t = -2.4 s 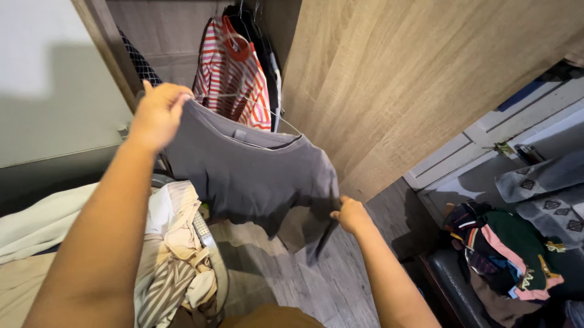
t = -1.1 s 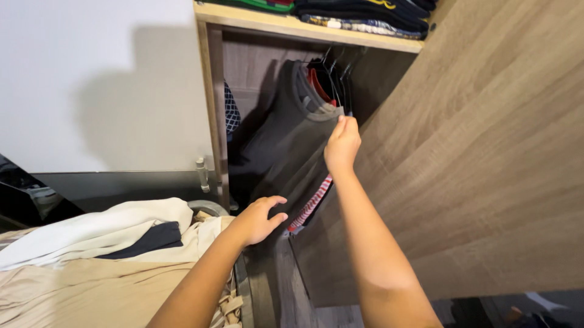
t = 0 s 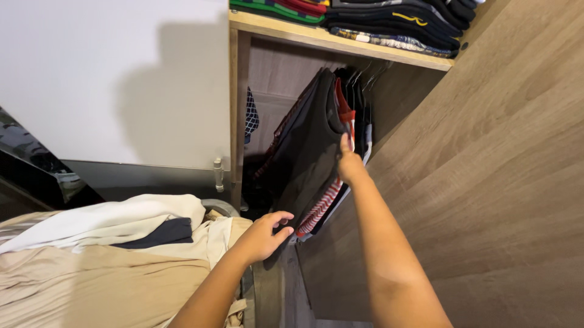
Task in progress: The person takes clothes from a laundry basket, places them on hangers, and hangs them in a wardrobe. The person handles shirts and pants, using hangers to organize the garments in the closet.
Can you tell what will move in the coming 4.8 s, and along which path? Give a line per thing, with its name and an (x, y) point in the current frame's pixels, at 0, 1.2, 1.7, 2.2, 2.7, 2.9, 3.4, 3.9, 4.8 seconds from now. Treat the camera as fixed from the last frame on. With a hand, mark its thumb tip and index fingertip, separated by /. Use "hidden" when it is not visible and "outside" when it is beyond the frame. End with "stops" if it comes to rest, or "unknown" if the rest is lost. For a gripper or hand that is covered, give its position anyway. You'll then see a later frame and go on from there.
white and navy printed T-shirt: (164, 231) (164, 231) (164, 231) (164, 231) (164, 231) (164, 231) (164, 231) (31, 320) (98, 300)
beige ribbed garment: (105, 287) (105, 287) (105, 287) (149, 278) (137, 288) (143, 266) (136, 286) (147, 281) (172, 276)
left hand: (291, 231)/(289, 217) (177, 326)/(167, 300) outside/(169, 321) outside outside outside outside outside outside
right hand: (339, 158)/(346, 135) (224, 318)/(231, 297) (247, 312)/(246, 291) outside/(140, 319) (94, 326)/(100, 319) (141, 269)/(144, 266) outside/(145, 322) outside (167, 289)/(169, 292)

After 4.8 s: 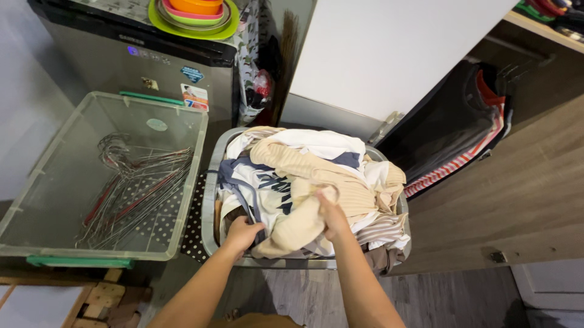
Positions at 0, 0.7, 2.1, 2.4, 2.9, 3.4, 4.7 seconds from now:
white and navy printed T-shirt: (266, 190) (277, 189) (243, 137) (250, 186) (260, 193) stops
beige ribbed garment: (315, 191) (360, 186) (356, 171) (363, 175) stops
white garment: (360, 223) (341, 235) (350, 210) (373, 207) stops
left hand: (263, 224)/(258, 223) (242, 198)/(244, 190) (284, 131)/(282, 111) (282, 210)/(294, 199) (215, 174)/(208, 162) (198, 218)/(183, 201) (122, 196)/(126, 198)
right hand: (322, 196)/(317, 200) (353, 201)/(358, 207) (362, 196)/(379, 175) (305, 205)/(303, 176) (328, 169)/(329, 163) (238, 191)/(238, 170) (134, 181)/(154, 165)

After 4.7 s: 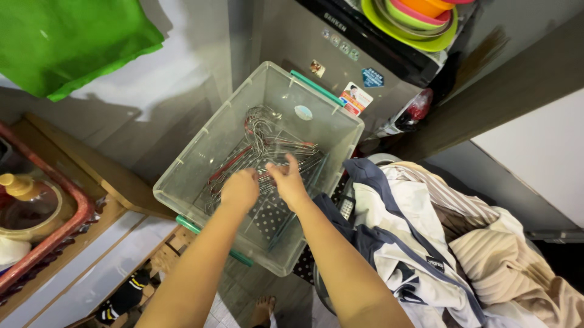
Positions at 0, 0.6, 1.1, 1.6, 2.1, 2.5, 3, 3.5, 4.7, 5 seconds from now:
white and navy printed T-shirt: (397, 246) (397, 246) (396, 241) (428, 268) outside outside outside outside outside outside
thin wire hanger: (269, 173) (369, 212) (469, 271) outside outside outside outside outside outside outside
left hand: (254, 177)/(254, 178) (352, 236)/(345, 213) (391, 251)/(387, 225) outside outside outside outside outside outside outside
right hand: (269, 168)/(286, 157) (420, 176)/(404, 167) (527, 267)/(505, 256) (477, 326)/(487, 299) outside outside outside outside outside outside

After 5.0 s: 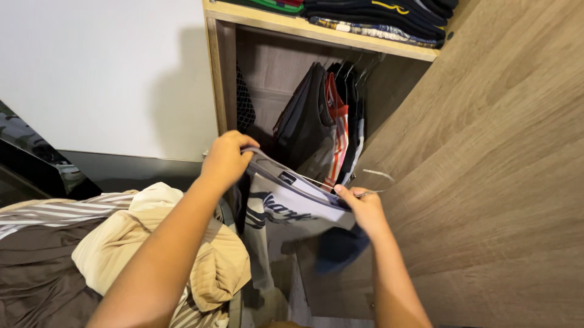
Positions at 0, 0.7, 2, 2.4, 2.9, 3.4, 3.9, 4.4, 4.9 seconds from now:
dark grey T-shirt: (310, 123) (310, 123) (310, 123) (310, 123) (310, 123) (310, 123) (332, 98) (328, 121) (280, 121)
white and navy printed T-shirt: (292, 214) (296, 233) (293, 232) (295, 219) (295, 177) (283, 145) (294, 131) (290, 135) (257, 140)
thin wire hanger: (334, 189) (324, 187) (320, 167) (333, 145) (318, 105) (306, 87) (312, 82) (299, 82) (262, 78)
left hand: (253, 151)/(257, 146) (268, 179)/(282, 171) (260, 160)/(268, 156) (264, 139)/(268, 127) (288, 178)/(288, 163) (283, 182)/(283, 165) (324, 148)/(305, 123) (281, 134)/(279, 116) (253, 129)/(252, 112)
right hand: (339, 187)/(349, 206) (317, 189)/(323, 201) (365, 205)/(364, 197) (373, 215)/(369, 213) (327, 150)/(326, 156) (303, 128)/(309, 129) (341, 135)/(343, 135) (347, 147)/(356, 136) (288, 137)/(294, 125)

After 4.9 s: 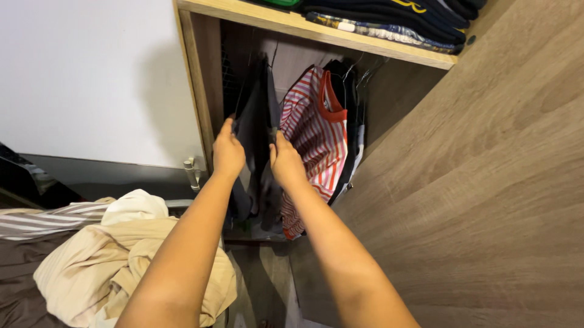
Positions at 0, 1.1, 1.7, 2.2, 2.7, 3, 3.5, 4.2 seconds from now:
dark grey T-shirt: (263, 137) (324, 158) (308, 185) stops
white and navy printed T-shirt: (241, 146) (289, 146) (284, 150) stops
dark brown garment: (20, 278) (20, 278) (20, 278) (20, 278) (20, 278) (20, 278) (20, 278) outside
white garment: hidden hidden outside outside outside outside (138, 294) (159, 325)
left hand: (235, 136)/(234, 116) (314, 194)/(307, 158) (180, 251)/(165, 220) outside/(122, 299) outside outside outside outside
right hand: (275, 145)/(281, 131) (331, 173)/(336, 150) (265, 219)/(279, 191) outside/(174, 298) outside/(204, 311) outside/(184, 327) (118, 313)/(147, 289) outside

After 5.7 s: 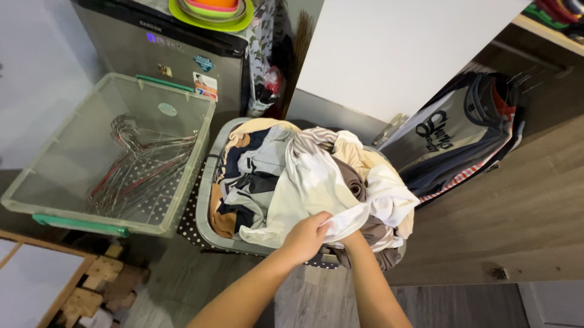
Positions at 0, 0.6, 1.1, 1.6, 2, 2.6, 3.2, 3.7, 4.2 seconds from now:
dark brown garment: (351, 182) (345, 194) (334, 187) (319, 192) (279, 183) (248, 152) (199, 117) (216, 175) (215, 185)
white garment with beige striped sleeves: (310, 196) (281, 176) (244, 183) (214, 161) (195, 221) stops
left hand: (330, 225)/(332, 221) (274, 198)/(276, 189) (235, 179)/(229, 168) (279, 216)/(275, 191) (242, 195)/(250, 179) (202, 130)/(217, 118) (156, 75)/(169, 59) (231, 157)/(241, 144) (206, 162)/(209, 154)
right hand: (323, 224)/(327, 215) (304, 202)/(312, 188) (319, 200)/(345, 180) (297, 187)/(296, 188) (280, 188)/(288, 172) (321, 144)/(324, 129) (249, 95)/(256, 84) (256, 177)/(256, 141) (252, 154)/(253, 154)

